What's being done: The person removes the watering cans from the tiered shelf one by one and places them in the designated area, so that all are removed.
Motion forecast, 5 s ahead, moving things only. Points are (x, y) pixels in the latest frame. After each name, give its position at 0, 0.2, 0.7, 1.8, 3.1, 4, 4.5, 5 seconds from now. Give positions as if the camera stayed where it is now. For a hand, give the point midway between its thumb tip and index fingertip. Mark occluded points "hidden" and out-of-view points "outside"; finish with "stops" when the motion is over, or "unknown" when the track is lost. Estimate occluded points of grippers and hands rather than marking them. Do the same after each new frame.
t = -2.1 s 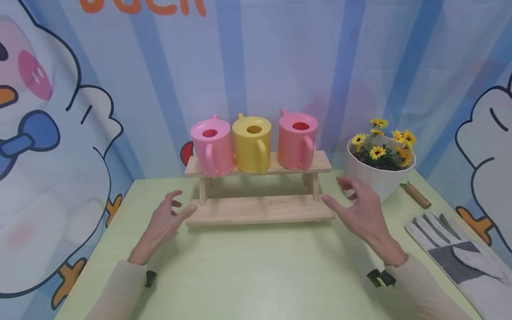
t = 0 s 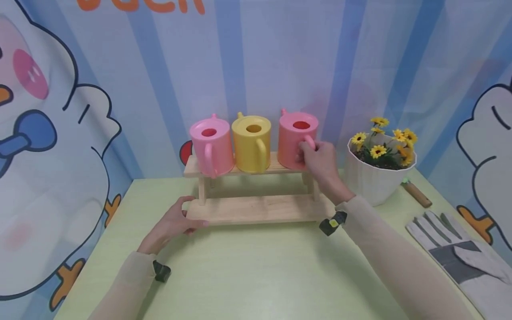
coral pink watering can: (298, 140) (298, 140) (298, 140) (304, 140) (312, 166) (314, 186) (313, 198) (314, 209)
right hand: (296, 147) (296, 147) (300, 150) (310, 155) (320, 180) (324, 200) (323, 213) (324, 223)

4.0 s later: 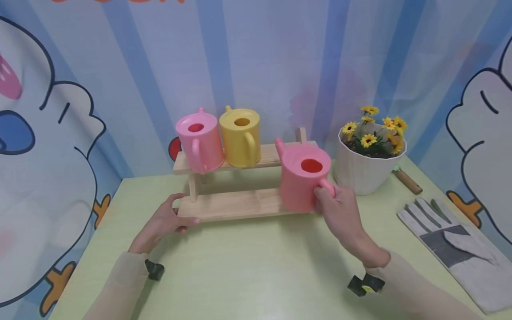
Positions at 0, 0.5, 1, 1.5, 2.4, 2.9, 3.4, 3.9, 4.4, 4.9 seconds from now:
coral pink watering can: (304, 179) (304, 191) (305, 202) (309, 210) (311, 220) (310, 223) (310, 224) (310, 227) stops
right hand: (314, 193) (314, 206) (316, 216) (318, 223) (319, 232) (319, 235) (320, 237) (320, 239) (320, 241) (321, 245)

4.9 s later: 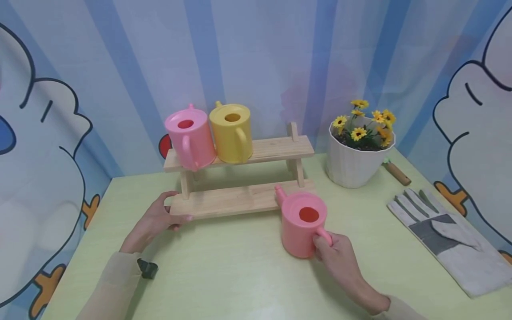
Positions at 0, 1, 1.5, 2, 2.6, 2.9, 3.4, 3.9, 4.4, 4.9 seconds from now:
right hand: (314, 239) (311, 243) (311, 238) (319, 233) (329, 221) (327, 207) (299, 178) (270, 153) (251, 142) (242, 140)

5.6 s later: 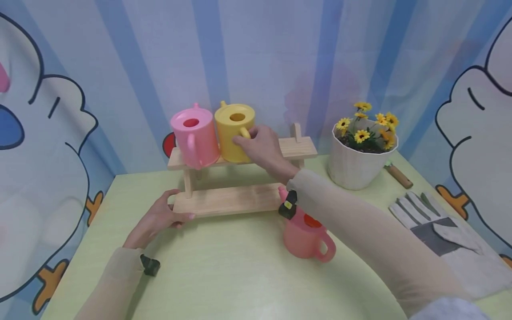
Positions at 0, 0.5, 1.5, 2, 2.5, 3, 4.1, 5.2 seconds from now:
yellow watering can: (235, 133) (235, 133) (235, 133) (236, 133) (239, 134) (241, 137) (246, 159) (249, 183)
right hand: (239, 142) (239, 145) (240, 145) (243, 143) (246, 143) (249, 147) (256, 169) (261, 197)

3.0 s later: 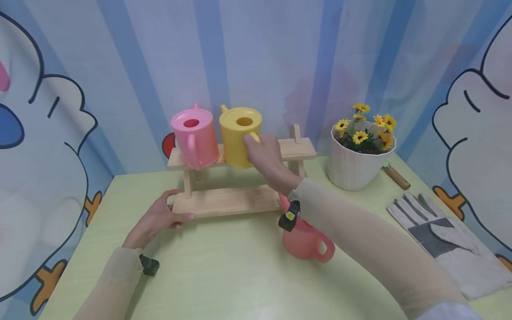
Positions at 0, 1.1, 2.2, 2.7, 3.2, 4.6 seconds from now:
yellow watering can: (241, 138) (246, 159) (249, 183) (251, 195) (250, 205) (250, 228)
right hand: (249, 147) (256, 169) (260, 197) (263, 207) (262, 219) (262, 242)

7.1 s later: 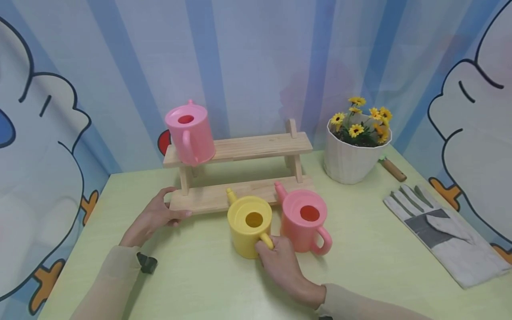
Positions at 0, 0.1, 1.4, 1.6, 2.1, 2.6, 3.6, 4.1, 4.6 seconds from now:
right hand: (259, 243) (259, 244) (259, 240) (260, 240) (263, 241) (267, 240) (269, 212) (253, 193) (237, 174)

